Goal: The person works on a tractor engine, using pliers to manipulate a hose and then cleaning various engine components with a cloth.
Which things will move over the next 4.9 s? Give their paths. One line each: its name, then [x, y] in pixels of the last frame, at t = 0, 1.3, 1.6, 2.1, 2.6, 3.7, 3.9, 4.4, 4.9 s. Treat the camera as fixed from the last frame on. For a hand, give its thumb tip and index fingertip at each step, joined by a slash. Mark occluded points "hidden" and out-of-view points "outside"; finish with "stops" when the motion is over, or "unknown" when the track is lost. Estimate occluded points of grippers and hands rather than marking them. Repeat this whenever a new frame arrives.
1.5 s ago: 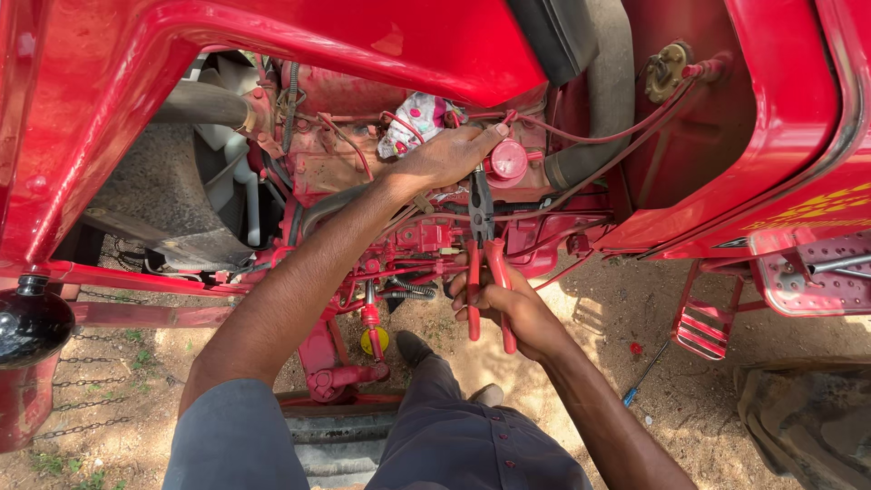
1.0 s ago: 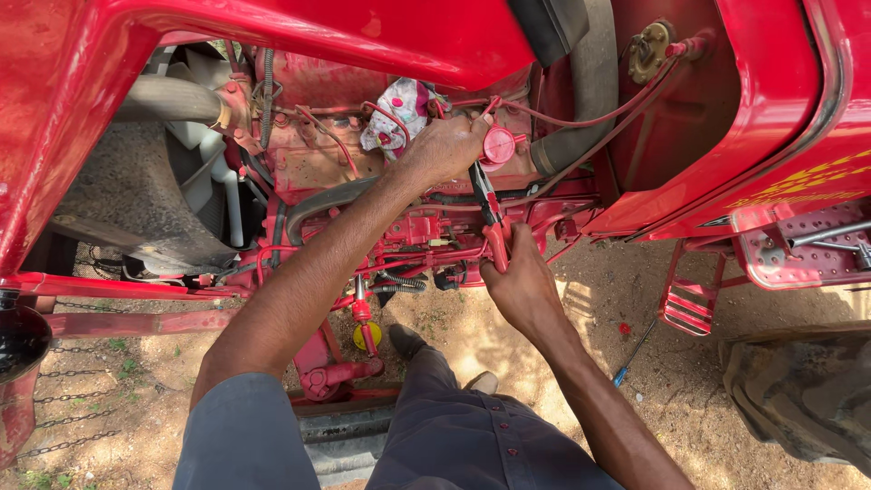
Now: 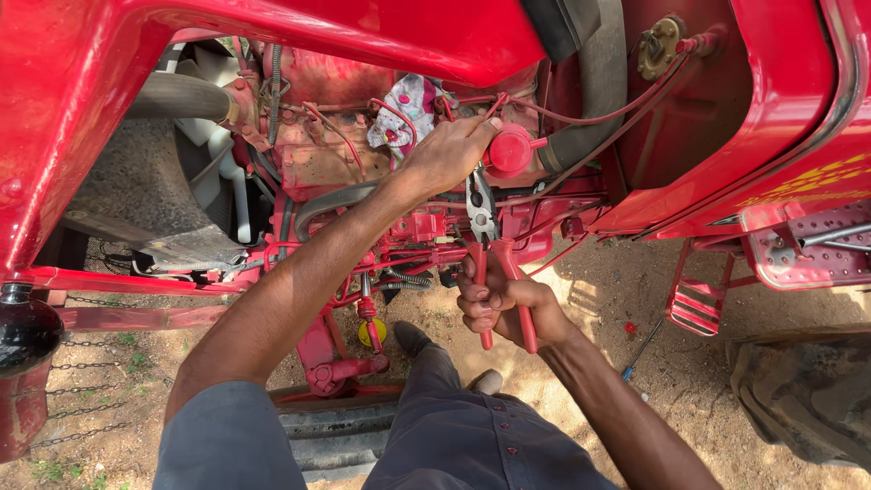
red-handled pliers: [487, 245] [561, 207] [563, 207] [591, 178] [667, 220] [540, 235] [535, 226] [530, 266] [511, 329]
grey hose with red breather cap: [346, 196] [354, 191] [350, 194] [356, 185] [369, 158] [367, 215] [367, 210] [364, 215] [354, 231]
left hand: [494, 136]/[494, 128] [477, 199]/[477, 164] [482, 227]/[487, 194] [448, 228]/[444, 212] [458, 143]/[453, 132] [455, 259]/[473, 251] [455, 254]/[469, 244] [444, 265]/[454, 282] [430, 292]/[430, 317]
right hand: [504, 307]/[475, 275] [580, 242]/[566, 214] [591, 233]/[561, 211] [611, 211]/[603, 207] [701, 252]/[692, 237] [554, 236]/[532, 236] [539, 229]/[528, 228] [551, 264]/[541, 287] [546, 334]/[522, 350]

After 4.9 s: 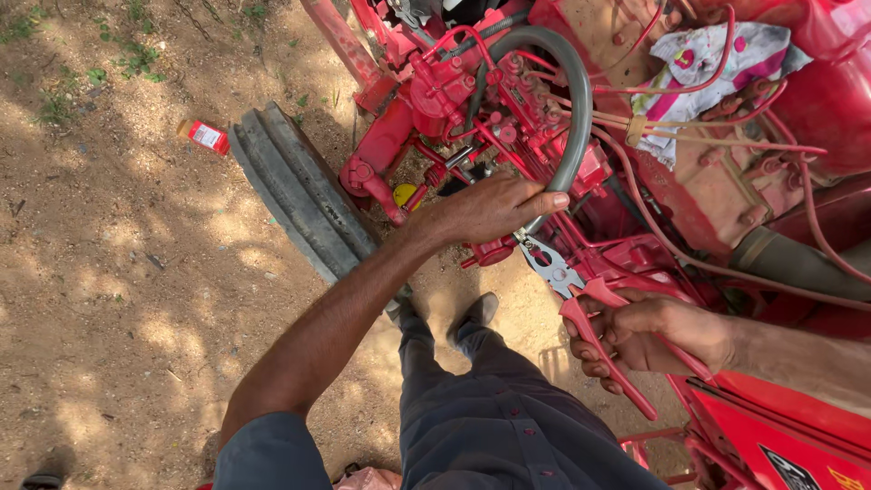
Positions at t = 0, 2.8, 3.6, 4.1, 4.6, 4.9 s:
grey hose with red breather cap: [574, 75] [723, 22] outside outside outside outside
left hand: [562, 198]/[520, 219] [792, 59]/[848, 73] outside outside outside outside
right hand: [611, 341]/[570, 327] outside [848, 32]/outside outside outside outside

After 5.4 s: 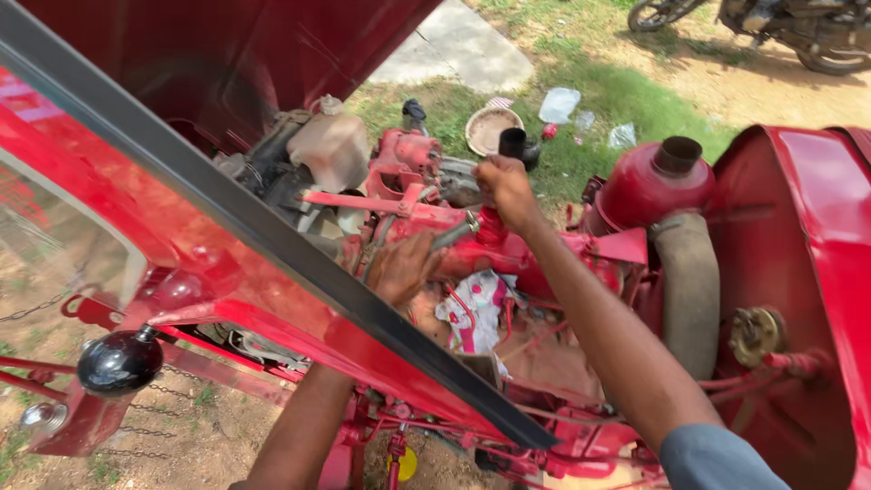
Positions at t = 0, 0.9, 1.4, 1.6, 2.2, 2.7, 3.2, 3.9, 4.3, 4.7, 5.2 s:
grey hose with red breather cap: [449, 237] [479, 260] [477, 245] [492, 245] [369, 334] stops
white and pink patterned cloth: [476, 310] [476, 310] [476, 310] [476, 310] [475, 284] hidden hidden [452, 360] [463, 343] [447, 364] [547, 348]
left hand: [442, 250]/[431, 237] [468, 251]/[454, 225] [467, 241]/[462, 229] [474, 267]/[483, 241] [434, 275]/[427, 259] [433, 286]/[419, 269] [434, 333]/[433, 312] [441, 412]/[455, 372] [522, 380]/[532, 343] [451, 430]/[475, 392] [613, 461]/[562, 403]
right hand: [475, 168]/[480, 177] [592, 411]/[596, 415] [561, 407]/[577, 409] [570, 375]/[567, 376] [542, 349]/[537, 354] [507, 365]/[505, 368] [500, 368]/[504, 373] [519, 388]/[519, 396] [576, 399]/[574, 406] [583, 428]/[581, 433] [596, 357]/[588, 342]

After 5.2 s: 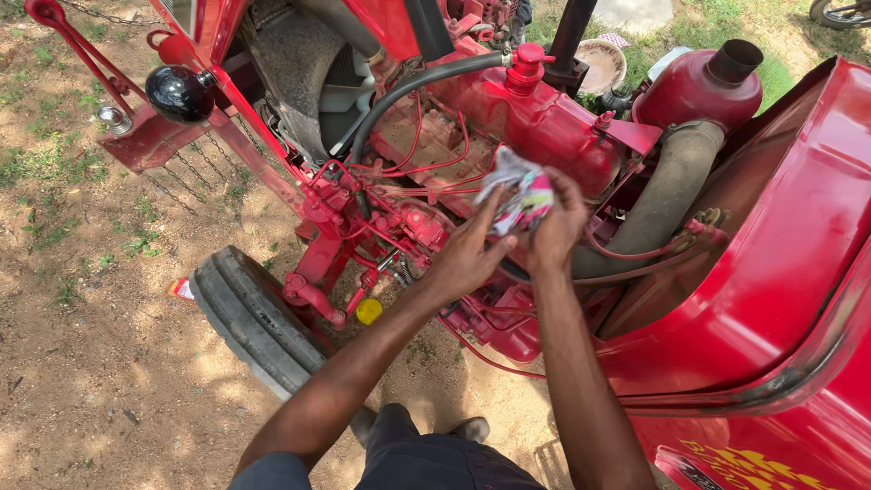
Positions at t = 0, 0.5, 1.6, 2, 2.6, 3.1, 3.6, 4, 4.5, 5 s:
white and pink patterned cloth: [517, 193] [439, 167] [455, 183] [452, 177] [442, 176] [444, 182] [372, 216] [365, 184] [383, 198] [345, 190]
left hand: [512, 239]/[495, 182] [371, 273]/[381, 259] [405, 262]/[411, 261] [404, 276]/[409, 272] [409, 278]/[417, 273] [407, 291]/[418, 283] [364, 289]/[375, 282] [352, 307]/[364, 301] [335, 317]/[343, 310] [299, 309]/[310, 306]
right hand: [546, 179]/[546, 167] [504, 129]/[494, 112] [486, 120]/[489, 113] [482, 98]/[487, 95] [460, 101]/[470, 92] [498, 156]/[490, 143] [407, 220]/[414, 222] [408, 187]/[414, 177] [376, 213]/[366, 193] [380, 198]/[393, 188]

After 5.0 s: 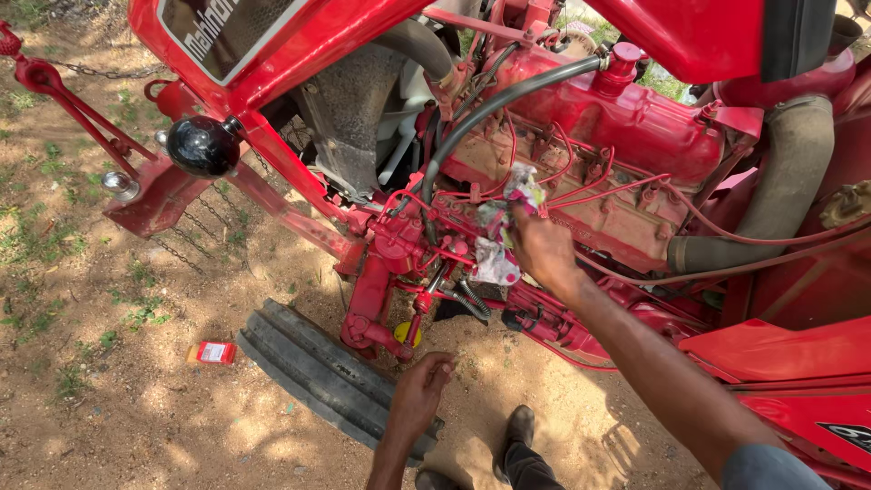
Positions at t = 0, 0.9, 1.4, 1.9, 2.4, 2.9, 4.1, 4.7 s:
grey hose with red breather cap: [483, 110] [483, 110] [483, 110] [483, 110] [483, 110] [483, 110] [424, 207] [420, 181]
white and pink patterned cloth: [504, 229] [420, 203] [462, 311] [448, 256] [420, 331] [424, 290] [413, 312] [396, 213]
left hand: [449, 362]/[452, 356] [459, 356]/[460, 347] [445, 350]/[445, 341] [453, 350]/[453, 341] [400, 325]/[400, 332] [427, 269]/[409, 259] [430, 277]/[420, 274] [427, 181]/[413, 167]
right hand: [506, 227]/[513, 214] [454, 204]/[448, 188] [476, 299]/[462, 283] [445, 280]/[441, 240] [441, 331]/[430, 324] [429, 284]/[426, 270] [431, 272]/[429, 255] [430, 265]/[426, 252]

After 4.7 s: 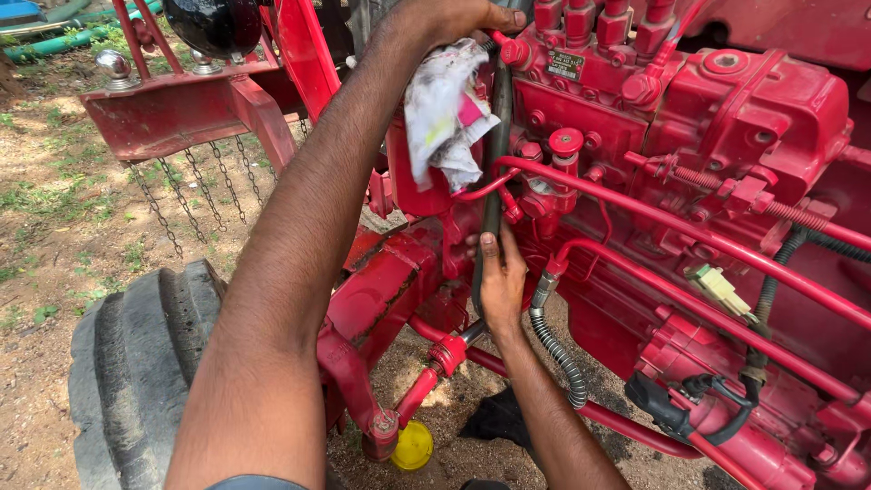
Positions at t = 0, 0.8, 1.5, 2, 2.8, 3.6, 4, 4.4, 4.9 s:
grey hose with red breather cap: [501, 109] [495, 165] [487, 188] [484, 187] [489, 171] [485, 187] [484, 193] [478, 211] [469, 224]
white and pink patterned cloth: [446, 116] [436, 236] [425, 310] [427, 304] [424, 291] [430, 333] [511, 288] [511, 281] [457, 325]
left hand: [521, 23]/[498, 23] [430, 152]/[435, 139] [485, 253]/[441, 238] [478, 253]/[435, 243] [474, 255]/[436, 232] [476, 254]/[448, 264] [464, 301]/[453, 289] [455, 303]/[448, 295] [452, 287]/[429, 269]
right hand: [484, 235]/[482, 219] [476, 243]/[489, 241] [472, 298]/[464, 290] [487, 269]/[482, 270] [494, 265]/[488, 258] [469, 303]/[455, 288] [459, 281]/[496, 259] [463, 299]/[496, 271] [457, 303]/[456, 286]

